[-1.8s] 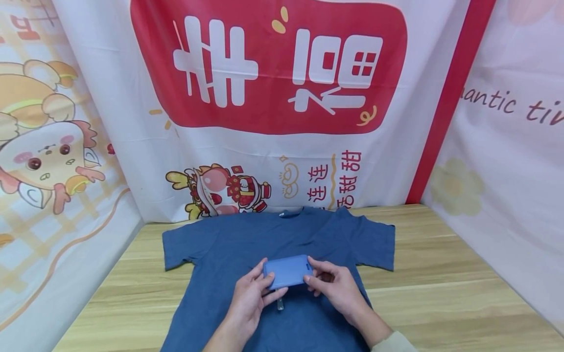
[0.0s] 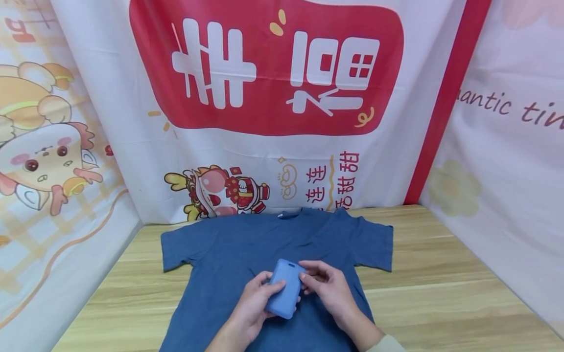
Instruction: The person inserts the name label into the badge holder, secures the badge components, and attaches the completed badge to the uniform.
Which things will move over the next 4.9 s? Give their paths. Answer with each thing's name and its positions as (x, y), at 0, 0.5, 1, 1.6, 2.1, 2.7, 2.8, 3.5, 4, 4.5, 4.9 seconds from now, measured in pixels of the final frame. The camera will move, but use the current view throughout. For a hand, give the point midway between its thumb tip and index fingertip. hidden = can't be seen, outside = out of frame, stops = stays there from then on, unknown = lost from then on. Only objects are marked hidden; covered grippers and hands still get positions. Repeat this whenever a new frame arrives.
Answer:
blue badge holder with name card: (286, 288) (269, 279) (259, 276) (262, 277) (260, 275) (264, 275) (266, 275) (277, 279) (258, 275) (259, 277) (265, 280)
metal badge clip with safety pin: (278, 304) (278, 304) (278, 304) (277, 295) (276, 304) (276, 304) (276, 304) (276, 304) (275, 293) (276, 294) (287, 274)
left hand: (281, 277) (260, 264) (250, 260) (254, 261) (243, 260) (251, 261) (256, 261) (264, 266) (250, 261) (250, 259) (258, 259)
right hand: (296, 267) (291, 278) (277, 291) (271, 292) (275, 282) (269, 272) (269, 270) (276, 266) (272, 297) (275, 297) (282, 275)

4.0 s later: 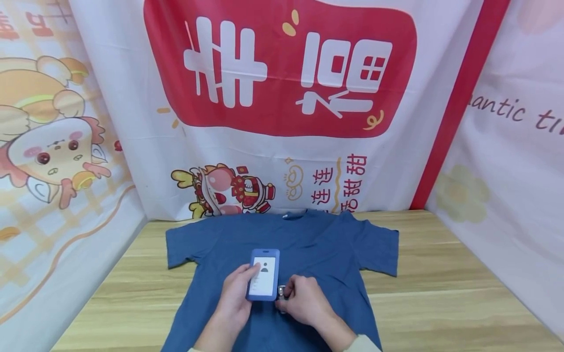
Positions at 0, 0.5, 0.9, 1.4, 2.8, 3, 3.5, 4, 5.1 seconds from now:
blue badge holder with name card: (263, 275) (264, 277) (270, 280) (275, 286) (285, 299) stops
metal badge clip with safety pin: (282, 294) (283, 295) (294, 276) (308, 256) (302, 255) (301, 256) (299, 257) (295, 260) (289, 257)
left hand: (256, 261) (256, 259) (263, 259) (269, 262) (283, 273) stops
right hand: (277, 298) (279, 298) (287, 276) (300, 259) (294, 257) (294, 257) (293, 258) (289, 261) (286, 262)

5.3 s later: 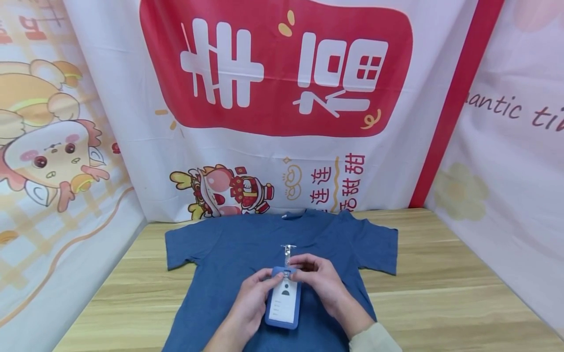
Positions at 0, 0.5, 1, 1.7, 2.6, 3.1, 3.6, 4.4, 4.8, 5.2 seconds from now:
left hand: (280, 269) (281, 269) (280, 266) (282, 245) (284, 246) (285, 244) (285, 245) stops

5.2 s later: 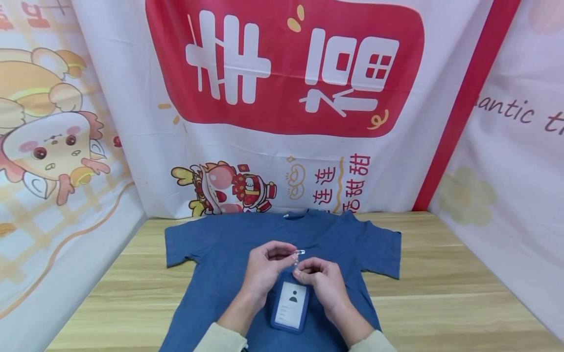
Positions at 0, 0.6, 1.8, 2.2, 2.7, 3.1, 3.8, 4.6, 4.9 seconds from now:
metal badge clip with safety pin: (297, 259) (295, 258) (284, 260) (285, 262) (286, 263) (286, 264) (286, 264) (292, 268) (291, 268)
left hand: (292, 248) (289, 247) (276, 247) (278, 248) (281, 250) (280, 250) (280, 251) (288, 258) (286, 258)
right hand: (290, 267) (288, 267) (287, 269) (286, 270) (286, 271) (286, 271) (288, 264) (293, 254) (293, 255)

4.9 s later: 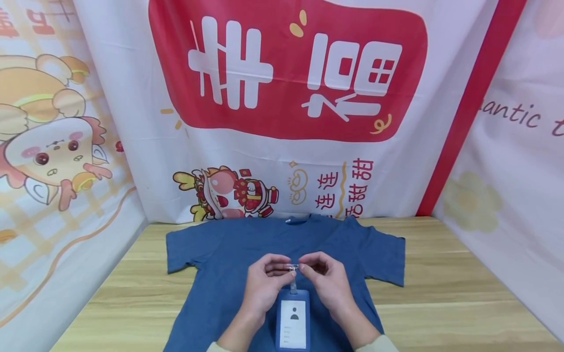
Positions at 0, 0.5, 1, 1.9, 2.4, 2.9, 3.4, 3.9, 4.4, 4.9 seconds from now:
blue badge holder with name card: (293, 321) (292, 320) (291, 321) (293, 327) (294, 328) (294, 330) (297, 328) (294, 324) (296, 313) (307, 300)
metal badge clip with safety pin: (293, 275) (292, 276) (290, 276) (293, 282) (293, 283) (295, 287) (298, 284) (293, 280) (294, 269) (304, 262)
left hand: (289, 264) (287, 262) (289, 265) (291, 269) (290, 270) (293, 274) (294, 272) (290, 268) (290, 259) (299, 253)

